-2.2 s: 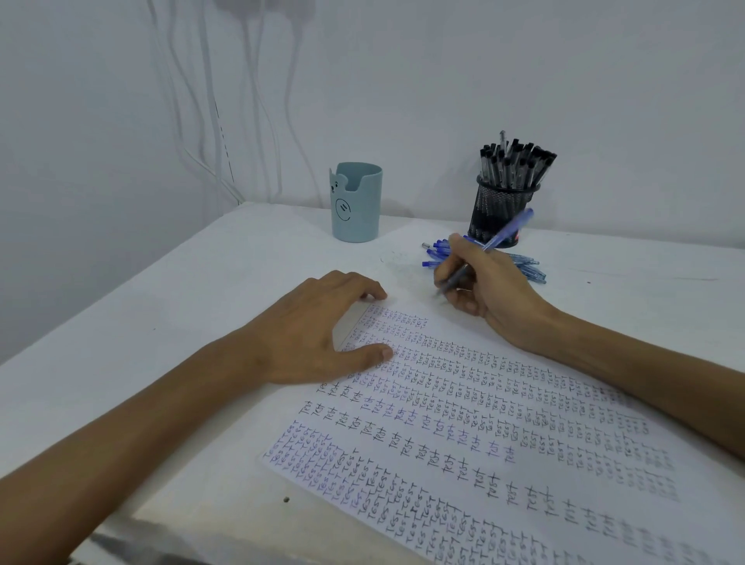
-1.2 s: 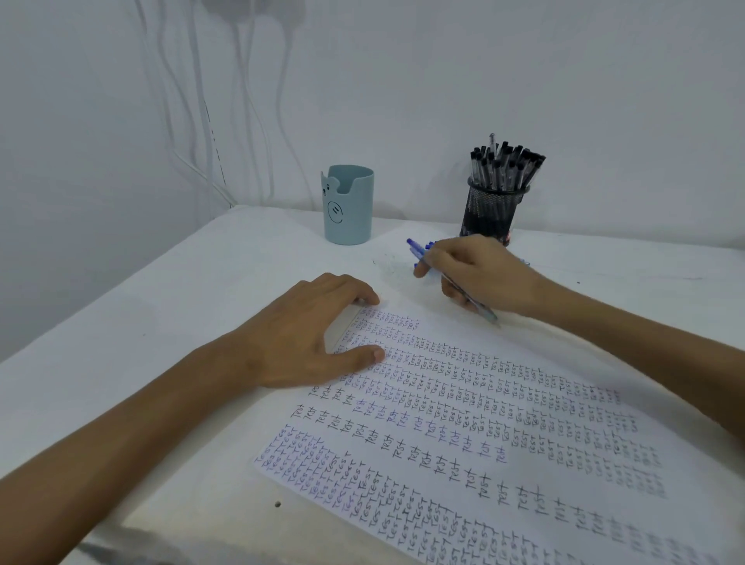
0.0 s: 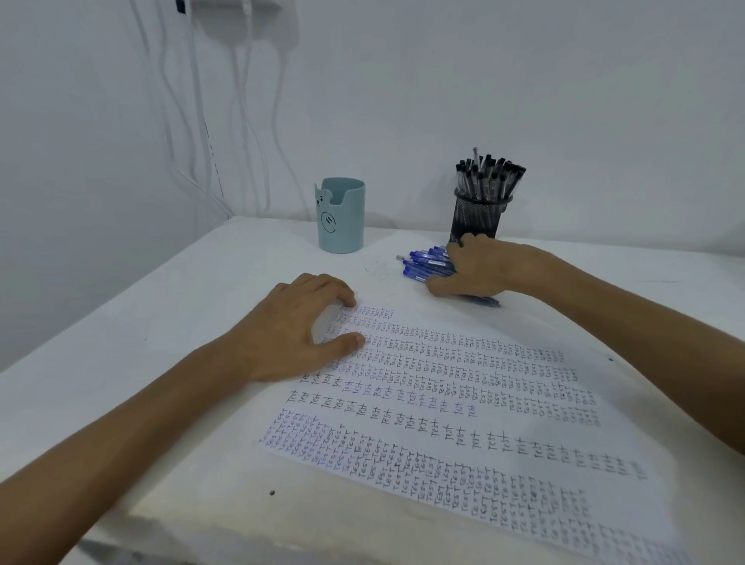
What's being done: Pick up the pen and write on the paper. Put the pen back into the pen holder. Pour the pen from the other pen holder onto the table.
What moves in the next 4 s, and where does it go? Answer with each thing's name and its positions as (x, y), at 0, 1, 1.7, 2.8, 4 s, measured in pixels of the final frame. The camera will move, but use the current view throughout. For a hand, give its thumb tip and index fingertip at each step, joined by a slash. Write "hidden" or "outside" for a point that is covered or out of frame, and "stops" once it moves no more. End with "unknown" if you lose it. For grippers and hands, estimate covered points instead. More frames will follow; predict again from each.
bunch of blue pens: (442, 270) (425, 243) (392, 223) (330, 182) (339, 185)
left hand: (363, 335)/(356, 307) (361, 281)/(358, 281) (421, 227)/(416, 229) (346, 175)/(345, 179) (395, 235)/(385, 215)
right hand: (426, 282)/(457, 270) (408, 253)/(425, 237) (377, 269)/(383, 257) (328, 218)/(354, 199) (458, 219)/(497, 204)

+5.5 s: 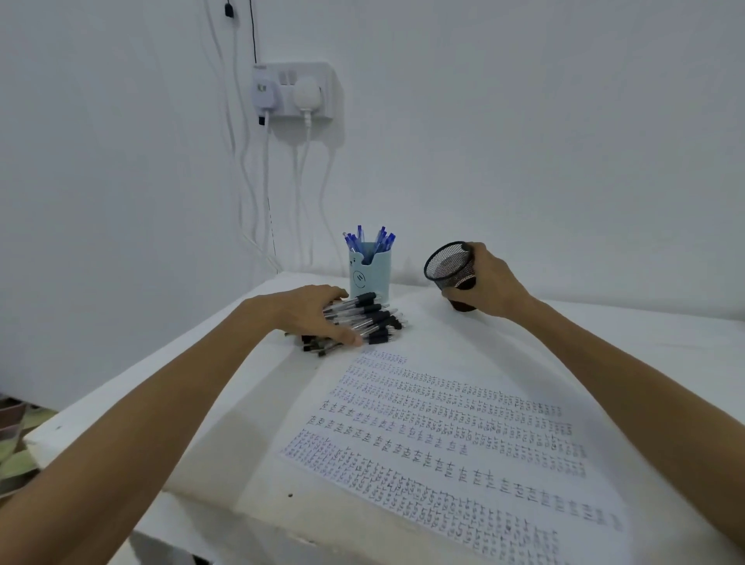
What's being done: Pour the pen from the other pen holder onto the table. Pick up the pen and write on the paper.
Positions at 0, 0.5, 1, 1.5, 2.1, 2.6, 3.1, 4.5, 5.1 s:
black mesh pen holder: (454, 275) (435, 276) stops
clear pen with black grip: hidden hidden (315, 403) (315, 403) (294, 426) (383, 324) (461, 310) (421, 299) (420, 303)
left hand: (361, 341)/(350, 306) (370, 319)/(365, 301) (354, 294)/(355, 292) (332, 291)/(335, 294) (316, 299)/(320, 294) (330, 336)/(340, 308) (385, 413)/(410, 383) (378, 396)/(400, 383) (377, 396)/(398, 385)
right hand: (444, 293)/(465, 251) (423, 275)/(452, 262) (429, 294)/(454, 288) (359, 342)/(367, 321) (292, 423)/(307, 394) (385, 320)/(408, 339) (459, 271)/(466, 306) (407, 344)/(409, 350) (408, 347)/(411, 351)

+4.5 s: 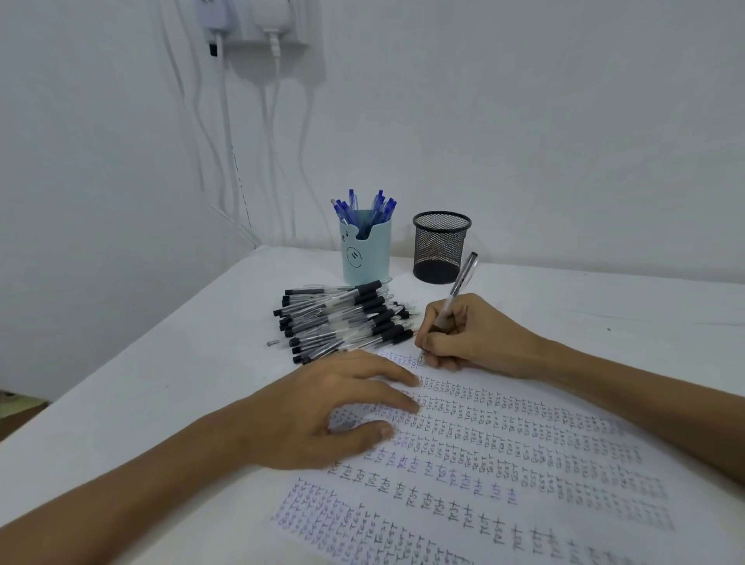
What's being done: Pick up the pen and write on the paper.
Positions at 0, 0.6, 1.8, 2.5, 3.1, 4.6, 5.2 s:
clear pen with black grip: (451, 302) (456, 310) (454, 306) (458, 299) (462, 291) (517, 302) (517, 302)
right hand: (421, 343)/(424, 350) (422, 347)/(428, 354) (426, 345)/(429, 351) (428, 331)/(438, 344) (465, 263)/(454, 281) (396, 327)/(392, 319) (380, 330)/(373, 317)

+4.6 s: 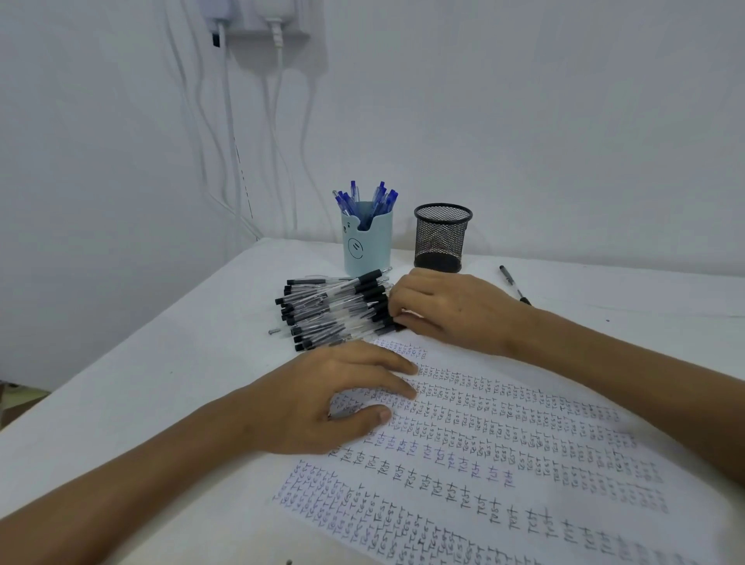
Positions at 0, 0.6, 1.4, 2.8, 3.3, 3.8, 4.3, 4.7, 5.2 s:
clear pen with black grip: hidden (356, 315) (425, 301) (465, 299) (466, 304) (466, 300) (465, 304) (466, 304) (467, 298)
left hand: (389, 404)/(414, 385) (386, 401)/(409, 387) (367, 377)/(369, 379) (371, 406)/(383, 358) stops
right hand: (397, 316)/(393, 308) (381, 319)/(374, 306) (416, 302)/(461, 314) (430, 336)/(436, 340) (429, 339)/(439, 345) (432, 337)/(440, 344) (430, 340)/(438, 346) (429, 343)/(437, 346) (431, 337)/(440, 344)

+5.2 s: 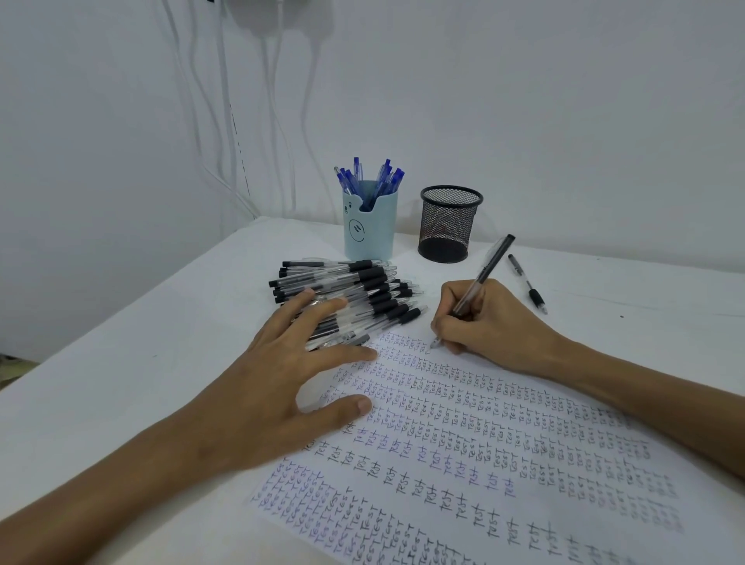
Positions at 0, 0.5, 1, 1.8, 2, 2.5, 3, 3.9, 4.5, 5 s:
clear pen with black grip: (475, 288) (472, 291) (475, 287) (480, 270) (509, 252) (548, 271) (543, 287) stops
clear pen with black grip: hidden hidden hidden hidden hidden hidden hidden (406, 315) (475, 259) (469, 282)
right hand: (434, 328)/(444, 336) (432, 328)/(442, 335) (434, 324)/(442, 333) (446, 269)/(452, 251) (505, 211)/(485, 244) (518, 251)/(549, 251) (511, 238)/(528, 247) (440, 307)/(432, 302) (448, 254)/(472, 299) (430, 308)/(436, 321)

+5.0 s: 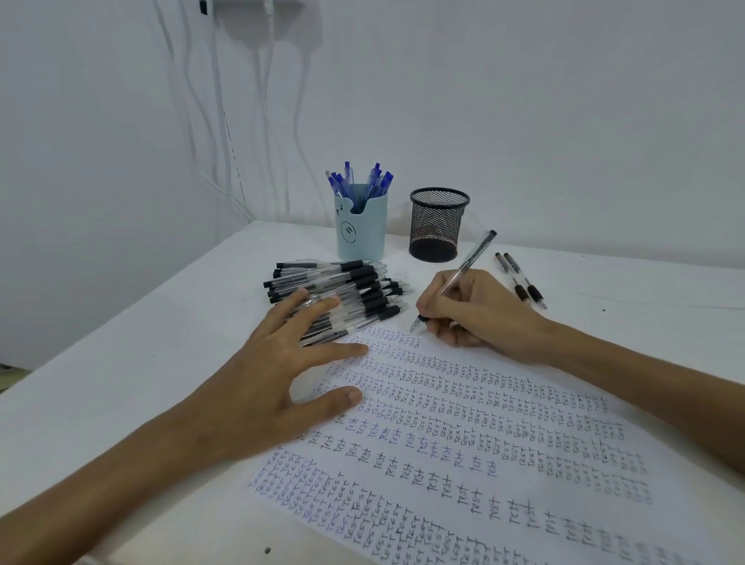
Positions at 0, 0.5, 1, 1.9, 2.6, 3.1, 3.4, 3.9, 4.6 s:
clear pen with black grip: (455, 278) (465, 288) (464, 290) (462, 285) (464, 281) (474, 269) (479, 265) (539, 254) (526, 267)
right hand: (419, 305)/(425, 317) (428, 325)/(434, 332) (425, 327)/(433, 332) (429, 324)/(438, 331) (428, 318)/(436, 326) (441, 266)/(438, 266) (481, 233)/(452, 261) (517, 232)/(536, 241) (495, 241)/(508, 252)

